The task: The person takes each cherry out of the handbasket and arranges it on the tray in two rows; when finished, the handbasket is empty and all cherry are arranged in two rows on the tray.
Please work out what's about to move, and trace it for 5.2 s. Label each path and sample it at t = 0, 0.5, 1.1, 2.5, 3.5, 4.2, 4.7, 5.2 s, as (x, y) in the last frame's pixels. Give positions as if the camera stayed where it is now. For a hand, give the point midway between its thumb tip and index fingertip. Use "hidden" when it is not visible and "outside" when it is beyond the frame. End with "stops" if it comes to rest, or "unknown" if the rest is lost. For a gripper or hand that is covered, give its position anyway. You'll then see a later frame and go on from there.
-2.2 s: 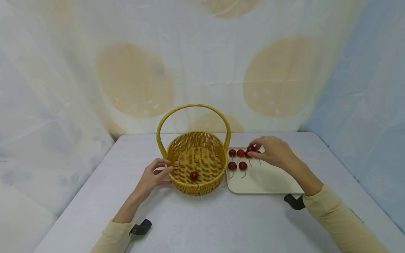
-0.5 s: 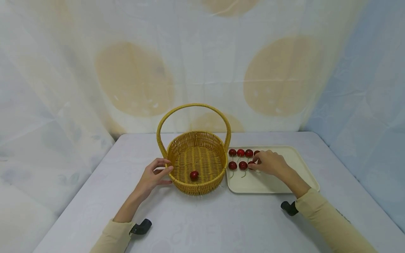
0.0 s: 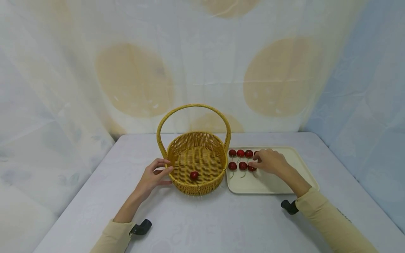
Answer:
dark red cherry: (194, 176) (194, 176) (194, 176) (194, 176) (194, 176) (194, 174) (194, 173) (205, 160)
right hand: (252, 162) (249, 159) (235, 154) (206, 168) (194, 174) (194, 176) (194, 174) (204, 163)

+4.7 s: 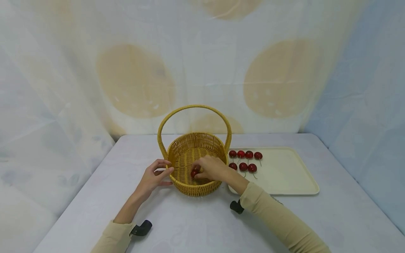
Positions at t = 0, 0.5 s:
dark red cherry: (195, 174) (205, 161)
right hand: (194, 175) (204, 163)

